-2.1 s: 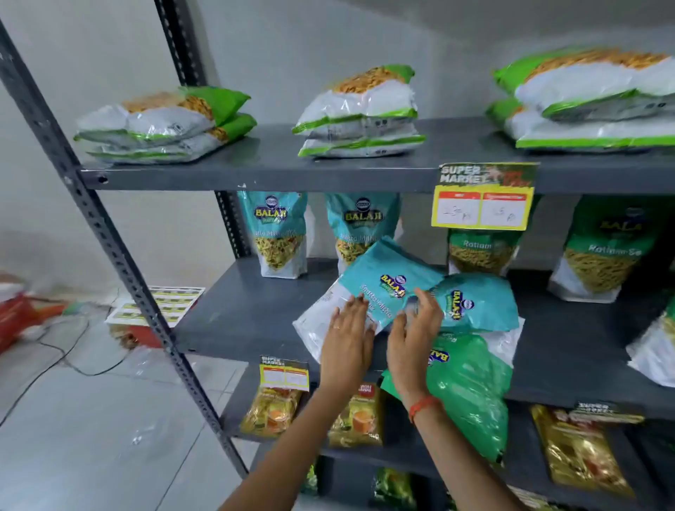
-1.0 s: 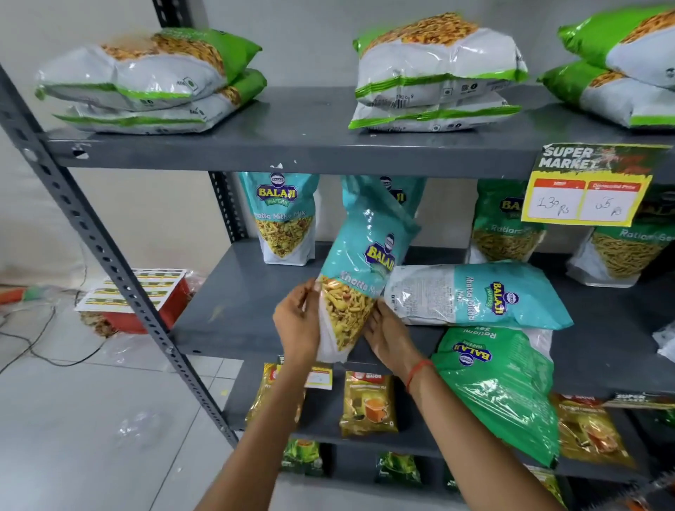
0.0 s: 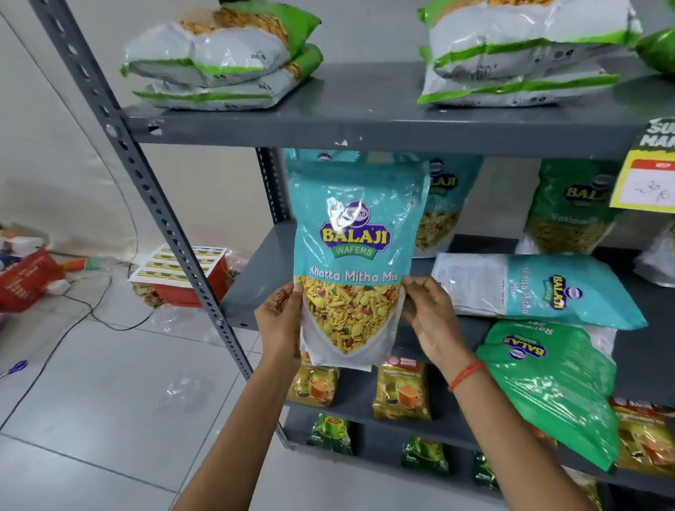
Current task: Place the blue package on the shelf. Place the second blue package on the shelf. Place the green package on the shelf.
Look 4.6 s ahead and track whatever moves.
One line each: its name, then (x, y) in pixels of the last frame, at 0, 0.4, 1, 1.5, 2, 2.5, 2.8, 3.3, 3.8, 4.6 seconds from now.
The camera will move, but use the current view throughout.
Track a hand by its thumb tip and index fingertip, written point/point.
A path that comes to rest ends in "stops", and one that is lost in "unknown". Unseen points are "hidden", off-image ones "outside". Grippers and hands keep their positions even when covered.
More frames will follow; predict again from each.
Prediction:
blue Balaji snack pouch: (354, 261) (291, 242) (280, 236) stops
blue Balaji snack pouch: (533, 290) (533, 290) (533, 290) (520, 290) (503, 285) (435, 245) (422, 252) (420, 247) (404, 250) (388, 252)
green Balaji Ratlami Sev pouch: (548, 379) (548, 379) (548, 379) (548, 379) (548, 379) (548, 379) (548, 379) (548, 379) (548, 379) (533, 356)
left hand: (296, 285)/(306, 287) (254, 257)/(259, 260) (275, 253)/(248, 241) (483, 304)/(475, 276) (488, 294)/(492, 280) (405, 253)/(405, 255) (385, 257)/(384, 264) (375, 256)/(379, 260) (369, 260)/(359, 250) (502, 319)/(505, 311)
right hand: (400, 279)/(397, 285) (332, 258)/(329, 261) (343, 254)/(343, 246) (497, 325)/(506, 319) (510, 313)/(520, 299) (469, 267)/(462, 259) (477, 275)/(473, 274) (473, 279)/(470, 276) (452, 277)/(445, 275) (611, 358)/(598, 334)

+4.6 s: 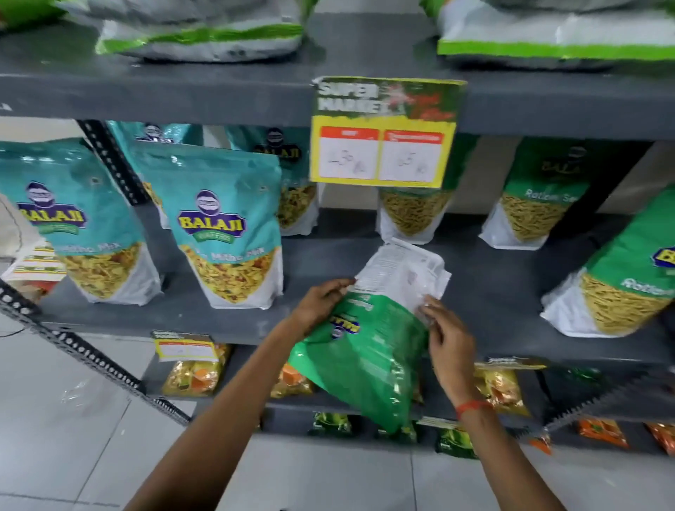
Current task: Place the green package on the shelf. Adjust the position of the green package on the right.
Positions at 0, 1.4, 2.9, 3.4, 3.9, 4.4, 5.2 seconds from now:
green Balaji Ratlami Sev pouch: (374, 329) (441, 251) (405, 240) stops
green Balaji Ratlami Sev pouch: (628, 276) (628, 276) (628, 276) (622, 257) (570, 254) (568, 255) (591, 271)
left hand: (343, 295)/(351, 286) (378, 248)/(381, 252) (555, 296)/(542, 255) (578, 329)/(546, 293) (550, 329)/(524, 299) (552, 331)/(524, 299) (531, 272)/(511, 232)
right hand: (430, 325)/(420, 304) (501, 265)/(492, 263) (598, 283)/(640, 259) (617, 318)/(622, 302) (585, 329)/(598, 307) (591, 330)/(600, 306) (590, 263)/(611, 232)

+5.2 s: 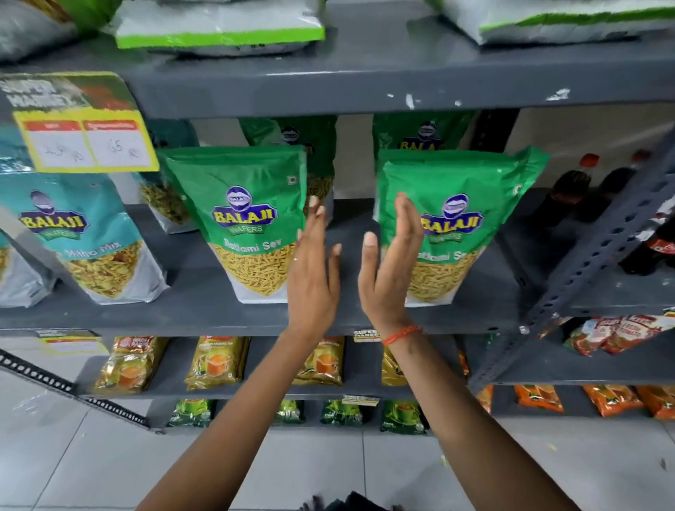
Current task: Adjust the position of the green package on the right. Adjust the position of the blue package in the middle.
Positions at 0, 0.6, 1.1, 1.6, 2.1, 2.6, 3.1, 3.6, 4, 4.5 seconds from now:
blue Balaji snack pouch: (79, 234) (79, 234) (79, 234) (79, 234) (79, 234) (79, 234) (117, 226) (139, 227) (137, 228) (98, 224)
green Balaji Ratlami Sev pouch: (248, 223) (267, 225) (294, 233) (291, 231) (289, 229) (296, 233) stops
left hand: (331, 244)/(304, 208) (257, 294)/(244, 274) (276, 299)/(261, 285) (277, 299)/(261, 281) (262, 300)/(236, 268) (77, 263)/(20, 239) (104, 291)/(97, 270) (115, 297)/(111, 277) (113, 297)/(110, 277) (3, 257)/outside
right hand: (368, 231)/(392, 201) (278, 289)/(294, 266) (300, 294)/(318, 268) (298, 295)/(317, 270) (284, 264)/(336, 246) (119, 254)/(163, 231) (124, 293)/(156, 270) (139, 298)/(175, 273) (135, 298)/(168, 271) (26, 232)/(46, 202)

